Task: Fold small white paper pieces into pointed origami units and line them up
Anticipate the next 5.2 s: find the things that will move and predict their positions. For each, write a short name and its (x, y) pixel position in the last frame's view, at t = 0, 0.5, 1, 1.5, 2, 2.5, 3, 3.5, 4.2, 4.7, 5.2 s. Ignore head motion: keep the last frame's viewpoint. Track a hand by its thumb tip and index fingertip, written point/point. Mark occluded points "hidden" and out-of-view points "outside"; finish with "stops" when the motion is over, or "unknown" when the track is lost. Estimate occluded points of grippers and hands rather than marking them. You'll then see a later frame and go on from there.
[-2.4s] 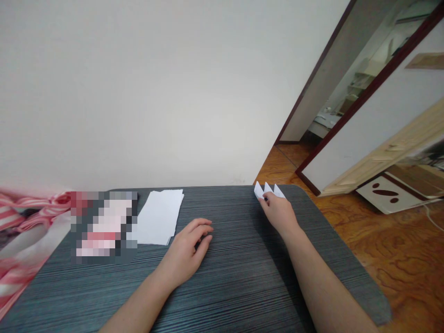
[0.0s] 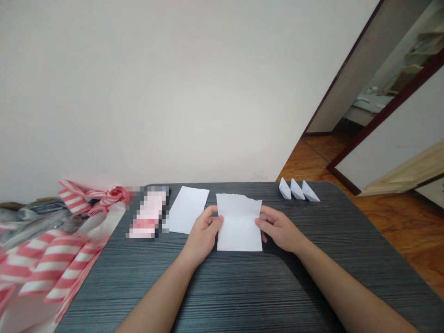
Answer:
white paper sheet: (239, 223) (241, 232) (243, 233) (244, 229) (245, 227) (244, 226) (244, 226) (248, 242) (255, 253) (251, 245) (247, 237)
left hand: (224, 217)/(228, 212) (227, 219)/(226, 213) (229, 219)/(231, 214) (230, 221)/(231, 227) (233, 224)/(234, 227) (231, 222)/(232, 227) (231, 222)/(232, 226) (238, 232)/(235, 242) (240, 241)/(236, 250) (239, 233)/(237, 241) (234, 228)/(232, 236)
right hand: (257, 222)/(248, 215) (259, 221)/(247, 219) (252, 226)/(246, 222) (253, 223)/(247, 217) (254, 221)/(249, 214) (254, 222)/(248, 214) (254, 223)/(248, 215) (248, 231)/(244, 235) (245, 228)/(244, 237) (250, 226)/(254, 239) (256, 226)/(263, 240)

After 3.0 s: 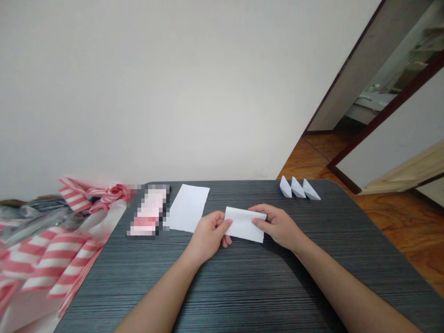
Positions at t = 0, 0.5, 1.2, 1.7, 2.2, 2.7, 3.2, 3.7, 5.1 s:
white paper sheet: (245, 224) (249, 239) (256, 250) (252, 243) (248, 235) (245, 230) (244, 228) (245, 232) (241, 227)
left hand: (232, 220)/(233, 224) (239, 230)/(237, 239) (241, 238)/(238, 248) (241, 231)/(239, 239) (235, 225)/(233, 234) (231, 220)/(232, 228) (232, 220)/(233, 224) (231, 219)/(233, 231) (231, 219)/(233, 218)
right hand: (255, 221)/(250, 212) (249, 228)/(245, 233) (246, 225)/(245, 235) (251, 224)/(255, 237) (257, 224)/(264, 238) (261, 219)/(261, 232) (260, 220)/(260, 232) (258, 216)/(258, 224) (252, 223)/(244, 221)

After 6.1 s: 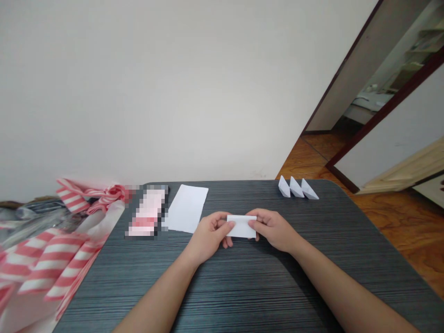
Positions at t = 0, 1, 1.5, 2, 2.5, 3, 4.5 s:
white paper sheet: (241, 227) (242, 226) (243, 228) (247, 238) (249, 242) (250, 245) (242, 231)
left hand: (234, 222)/(236, 221) (233, 221)/(233, 233) (236, 223)/(234, 238) (240, 229)/(236, 247) (243, 232)/(238, 251) (242, 235)/(238, 252) (234, 223)/(232, 240)
right hand: (250, 222)/(244, 222) (250, 222)/(246, 223) (251, 220)/(249, 229) (247, 227)/(245, 235) (241, 228)/(241, 236) (241, 228)/(242, 236) (252, 223)/(250, 233)

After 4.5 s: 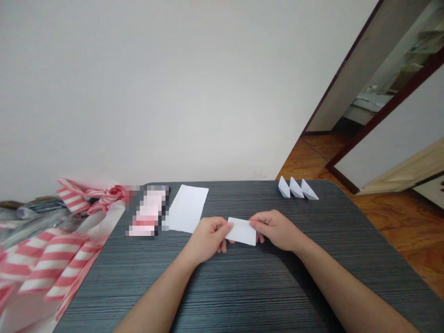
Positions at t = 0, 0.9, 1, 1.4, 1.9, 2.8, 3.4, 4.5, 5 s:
left hand: (234, 224)/(232, 241) (232, 221)/(231, 237) (232, 220)/(232, 234) (233, 223)/(230, 240) (232, 221)/(235, 230) (237, 225)/(238, 223) (234, 224)/(238, 227) (235, 225)/(238, 229) (234, 223)/(237, 225)
right hand: (251, 224)/(250, 233) (249, 225)/(251, 236) (249, 227)/(252, 238) (251, 220)/(253, 229) (247, 234)/(247, 240) (248, 224)/(250, 230) (249, 223)/(247, 218) (250, 222)/(245, 215) (248, 227)/(249, 227)

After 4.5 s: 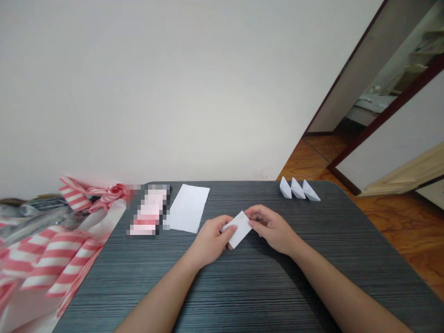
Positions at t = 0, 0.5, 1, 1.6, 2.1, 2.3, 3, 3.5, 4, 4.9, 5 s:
left hand: (237, 226)/(239, 230) (236, 223)/(239, 226) (235, 222)/(237, 222) stops
right hand: (251, 223)/(246, 216) (249, 228)/(250, 228) (250, 224)/(244, 223) (249, 230)/(243, 228) (248, 233)/(243, 229) (253, 219)/(250, 219) (247, 232)/(252, 245) (247, 227)/(250, 240) (248, 228)/(252, 242) (249, 226)/(254, 242) (249, 231)/(251, 241)

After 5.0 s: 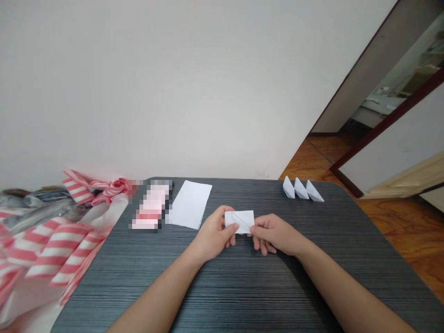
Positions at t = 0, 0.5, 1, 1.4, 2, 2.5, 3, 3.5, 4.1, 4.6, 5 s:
white paper sheet: (239, 222) (239, 221) (239, 222) (241, 224) (242, 227) (247, 235) (247, 234) (242, 223) (238, 223) (238, 226) (245, 235)
left hand: (239, 225)/(237, 216) (239, 224)/(237, 216) (240, 227)/(237, 216) (240, 229)/(239, 218) (242, 232)/(240, 219) (245, 238)/(244, 223) (245, 238)/(245, 222) (241, 227)/(237, 214) (237, 217)/(236, 223) (237, 218)/(236, 224) (240, 221)/(246, 225)
right hand: (250, 229)/(251, 239) (250, 227)/(251, 238) (249, 229)/(251, 240) (248, 229)/(250, 238) (246, 231)/(248, 237) (245, 228)/(245, 235) (244, 224)/(244, 232) (250, 228)/(254, 239) (247, 231)/(251, 240) (252, 231)/(240, 226) (249, 230)/(246, 232)

